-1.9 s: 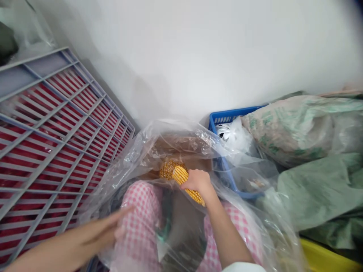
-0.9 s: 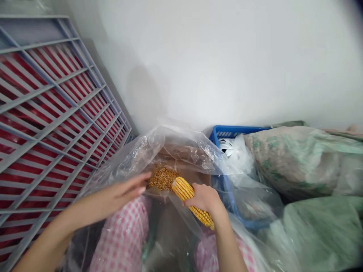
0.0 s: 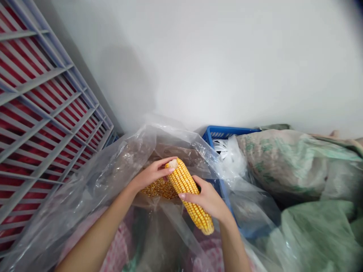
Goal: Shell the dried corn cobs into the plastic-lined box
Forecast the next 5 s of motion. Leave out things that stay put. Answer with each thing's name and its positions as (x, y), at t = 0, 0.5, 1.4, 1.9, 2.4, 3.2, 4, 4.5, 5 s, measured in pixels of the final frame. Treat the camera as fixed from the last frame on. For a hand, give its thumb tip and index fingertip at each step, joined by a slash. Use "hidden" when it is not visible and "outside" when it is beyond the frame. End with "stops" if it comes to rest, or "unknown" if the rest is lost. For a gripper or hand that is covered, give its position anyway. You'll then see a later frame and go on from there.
dried yellow corn cob: (190, 196) (179, 186) (176, 186) (173, 184) (168, 188) (164, 182) (170, 179) (161, 188) (156, 187)
small green-handled screwdriver: hidden hidden (189, 175) (198, 175) (201, 180) (195, 172) (195, 176) (187, 176) (180, 175)
left hand: (175, 170)/(180, 158) (173, 166)/(182, 166) (183, 176)/(181, 173) (180, 175)/(176, 169) (176, 180)/(175, 172) (173, 174)/(170, 166) (180, 181)/(173, 165) (172, 184)/(163, 181) (170, 180)/(166, 174)
right hand: (181, 195)/(186, 188) (176, 180)/(177, 173) (190, 177)/(188, 182) (193, 171)/(190, 175) (193, 172)/(189, 174) (189, 165)/(185, 167) (191, 172)/(190, 179) (176, 181)/(174, 183) (183, 176)/(182, 181)

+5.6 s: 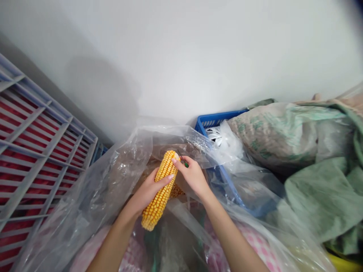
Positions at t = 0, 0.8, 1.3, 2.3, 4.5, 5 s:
dried yellow corn cob: (161, 190) (157, 191) (159, 189) (174, 186) (131, 223) (131, 223)
small green-handled screwdriver: (185, 163) (183, 163) hidden hidden hidden (163, 191)
left hand: (173, 175)/(171, 167) (171, 176)/(170, 170) (165, 169)/(168, 168) (117, 152)/(144, 140) (159, 172)/(168, 168) (163, 176)/(158, 170)
right hand: (174, 160)/(176, 159) (174, 157)/(178, 168) (181, 153)/(175, 162) (183, 163)/(178, 170) unknown

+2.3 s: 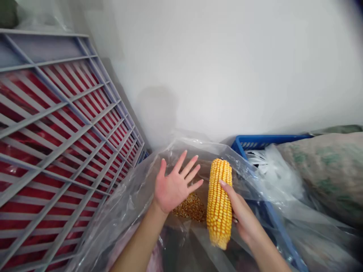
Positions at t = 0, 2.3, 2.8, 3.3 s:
dried yellow corn cob: (220, 202) (179, 223) stops
left hand: (165, 158)/(186, 151) (191, 184)/(200, 183) (195, 190)/(189, 182) (187, 173)/(184, 194)

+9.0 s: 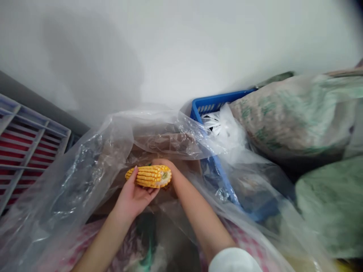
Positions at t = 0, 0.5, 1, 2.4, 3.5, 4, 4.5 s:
dried yellow corn cob: (149, 177) (146, 176) (141, 176) (143, 178) (143, 178) (142, 177) (155, 181)
small green-handled screwdriver: hidden (181, 168) (177, 179) (173, 182) (172, 183) (178, 176) (184, 160)
left hand: (141, 169)/(148, 168) (136, 173)/(144, 171) (131, 174)/(140, 172) (128, 172)/(141, 173) (128, 173)/(142, 174) (130, 174)/(141, 172) (149, 169)/(157, 168)

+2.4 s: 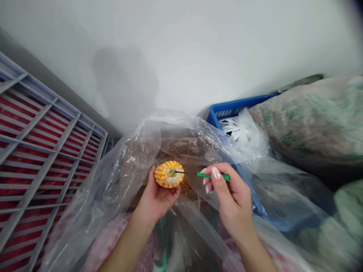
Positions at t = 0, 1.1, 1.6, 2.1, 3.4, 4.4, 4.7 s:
dried yellow corn cob: (169, 174) (169, 174) (167, 173) (178, 178) (205, 174) (204, 175) (204, 172)
small green-handled screwdriver: (202, 175) (202, 175) (207, 169) (209, 158) hidden hidden hidden
left hand: (156, 168)/(167, 169) (157, 168)/(168, 170) (158, 170)/(167, 169) (173, 167)/(179, 166) (207, 187)/(193, 165) (194, 174)/(197, 169) (193, 167)/(206, 174)
right hand: (211, 173)/(203, 174) (211, 174)/(203, 175) (218, 163)/(206, 169) (209, 160)/(200, 151) (207, 158)/(209, 157) (216, 149)/(205, 152) (222, 145)/(210, 149)

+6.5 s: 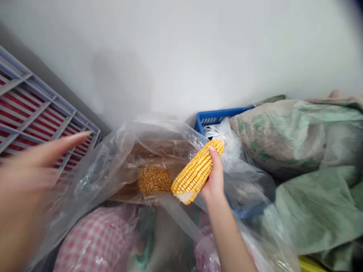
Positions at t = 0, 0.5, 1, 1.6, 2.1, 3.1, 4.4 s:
dried yellow corn cob: (197, 172) (176, 163) (158, 156) (151, 172) (161, 179) (161, 174) (161, 180)

